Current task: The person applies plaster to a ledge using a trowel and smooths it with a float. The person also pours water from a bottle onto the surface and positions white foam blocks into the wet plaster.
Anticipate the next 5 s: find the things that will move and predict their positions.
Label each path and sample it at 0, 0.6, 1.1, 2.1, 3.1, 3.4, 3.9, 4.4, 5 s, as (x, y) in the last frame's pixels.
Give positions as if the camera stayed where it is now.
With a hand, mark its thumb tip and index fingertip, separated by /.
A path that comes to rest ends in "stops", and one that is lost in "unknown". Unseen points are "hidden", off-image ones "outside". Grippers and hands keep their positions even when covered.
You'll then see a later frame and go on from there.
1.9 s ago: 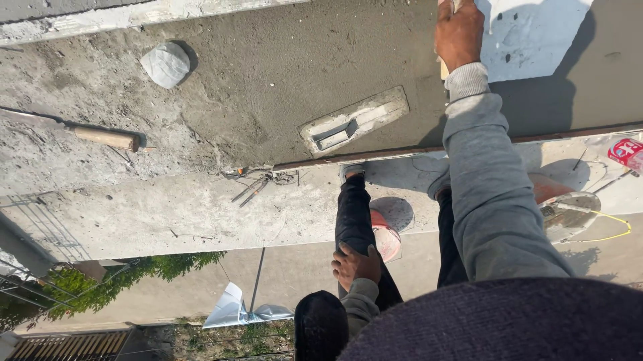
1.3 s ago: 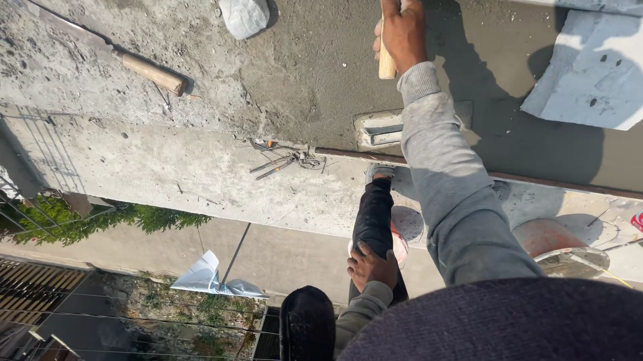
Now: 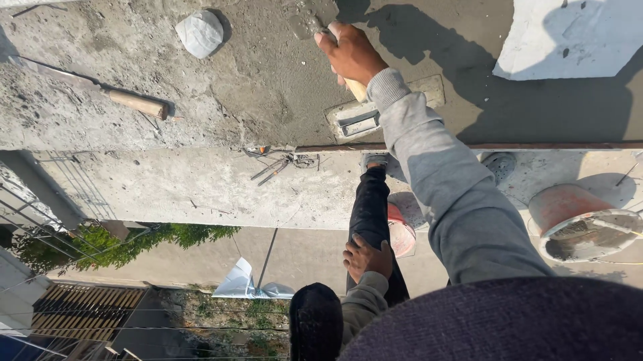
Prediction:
steel trowel with wooden handle: (323, 36) (365, 33) (319, 32) (511, 37) (528, 268) (519, 247) (505, 237) (504, 246) (535, 261)
left hand: (385, 243)/(352, 236) (386, 242)/(354, 235) (386, 242)/(352, 235) (369, 249)/(336, 238) (360, 220)/(329, 212) (359, 231)/(329, 217) (344, 243)/(317, 227) (341, 247)/(316, 231) (350, 255)/(319, 237)
right hand: (323, 38)/(330, 41) (358, 40)/(372, 28) (309, 45)/(320, 36) (512, 8)/(515, 15) (523, 267)/(519, 267) (517, 250)/(506, 251) (504, 241)/(497, 242) (502, 249)/(498, 253) (524, 272)/(514, 276)

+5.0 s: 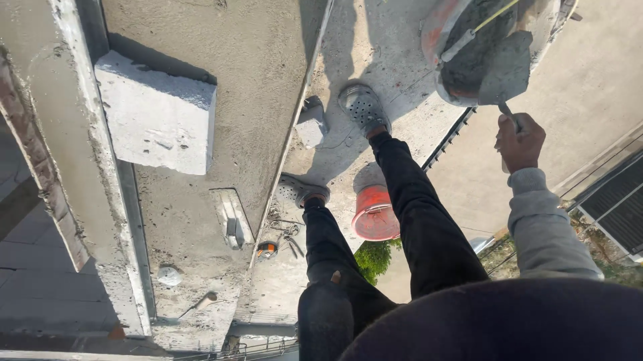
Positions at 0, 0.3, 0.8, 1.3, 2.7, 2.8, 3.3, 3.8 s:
steel trowel with wooden handle: (505, 95) (493, 167) (153, 159) (139, 181) (171, 221) (176, 226) (164, 216) (173, 219)
left hand: (339, 270)/(311, 278) (343, 261)/(318, 268) (342, 237)/(336, 249) (342, 229)/(343, 242) (339, 228)/(341, 239) (338, 229)/(342, 239) (340, 230)/(341, 241) (342, 233)/(341, 244)
right hand: (505, 121)/(504, 134) (491, 177)/(492, 173) (168, 157)/(164, 151) (145, 184)/(138, 178) (163, 226)/(162, 219) (165, 229)/(165, 223) (160, 223)/(169, 215) (172, 222)/(179, 213)

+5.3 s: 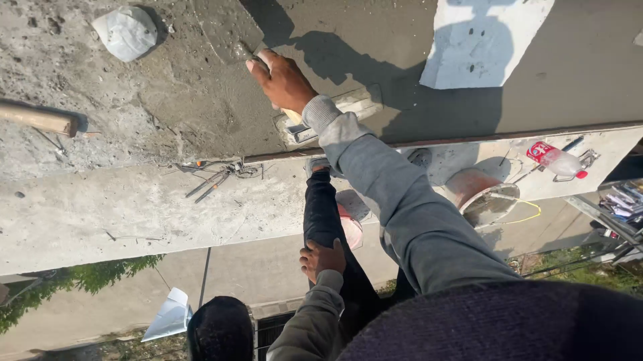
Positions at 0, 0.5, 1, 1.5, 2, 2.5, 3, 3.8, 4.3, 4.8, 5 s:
steel trowel with wooden handle: (246, 54) (532, 195) (589, 215) (566, 203) (530, 185) (469, 159) (441, 151) (414, 151) (407, 158) (423, 170) (445, 188)
clear plastic bottle with red label: (551, 158) (551, 158) (560, 197) (527, 227) (452, 213) (192, 124) (105, 80) (99, 83) (232, 120) (340, 192) (373, 209)
red bottle cap: (582, 174) (582, 174) (562, 180) (536, 187) (502, 195) (457, 161) (432, 177) (404, 179) (388, 188) (415, 197) (436, 214)
left hand: (338, 236)/(308, 240) (324, 247)/(291, 242) (383, 213)/(376, 197) (527, 249)/(554, 220) (435, 255)/(445, 209) (216, 156)/(164, 137) (121, 78)/(63, 72) (130, 93)/(73, 85) (248, 150)/(201, 114) (334, 211)/(326, 165) (357, 225)/(359, 180)
right hand: (248, 63)/(258, 61) (517, 194)/(531, 195) (587, 208)/(601, 211) (545, 220)/(551, 214) (507, 196)/(510, 184) (445, 177)/(447, 164) (419, 187)/(416, 187) (399, 188)/(404, 178) (384, 197)/(391, 181) (409, 205)/(416, 185) (428, 217)/(433, 199)

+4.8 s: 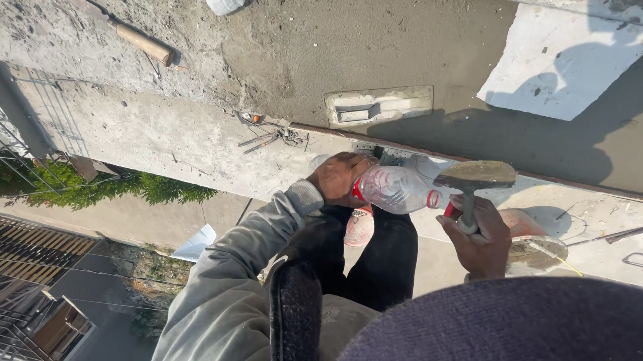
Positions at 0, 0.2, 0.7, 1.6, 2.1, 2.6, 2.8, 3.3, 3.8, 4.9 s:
steel trowel with wooden handle: (470, 191) (489, 217) (542, 213) (409, 129) (365, 72) (319, 10) outside (358, 12) outside (480, 105)
clear plastic bottle with red label: (377, 187) (405, 215) (457, 245) (158, 62) (137, 36) outside stops
red bottle cap: (450, 210) (472, 245) (536, 265) (110, 71) (69, 46) outside stops
left hand: (366, 207)/(374, 160) (385, 228)/(401, 185) (439, 236)/(446, 210) (193, 60)/(153, 60) (191, 56)/(164, 44) (248, 146)/(230, 127) (230, 40)/(209, 7) outside outside outside
right hand: (443, 222)/(457, 203) (460, 241)/(473, 224) (526, 233)/(519, 240) (404, 158)/(416, 148) outside (302, 12)/(316, 11) outside outside/(359, 2) outside (500, 59)/(498, 63)

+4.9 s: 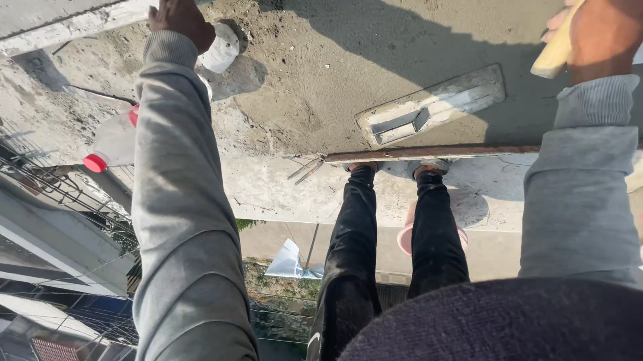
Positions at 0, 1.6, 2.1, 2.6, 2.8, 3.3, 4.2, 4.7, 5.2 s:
steel trowel with wooden handle: (561, 45) hidden hidden (630, 142) (611, 181) outside (640, 94) outside outside
left hand: (203, 24)/outside outside (450, 8)/outside (487, 9)/outside outside outside outside outside outside

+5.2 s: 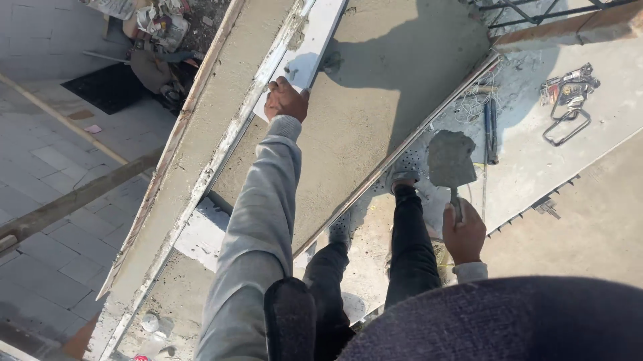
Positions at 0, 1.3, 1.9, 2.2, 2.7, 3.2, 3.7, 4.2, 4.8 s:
steel trowel with wooden handle: (452, 175) outside outside outside outside outside (296, 1) outside outside
left hand: (310, 98)/(284, 86) (301, 96)/(273, 94) (301, 92)/(274, 90) (303, 93)/(275, 90) (303, 87)/(277, 85) (304, 89)/(278, 87) stops
right hand: (448, 205)/(454, 200) outside outside unknown

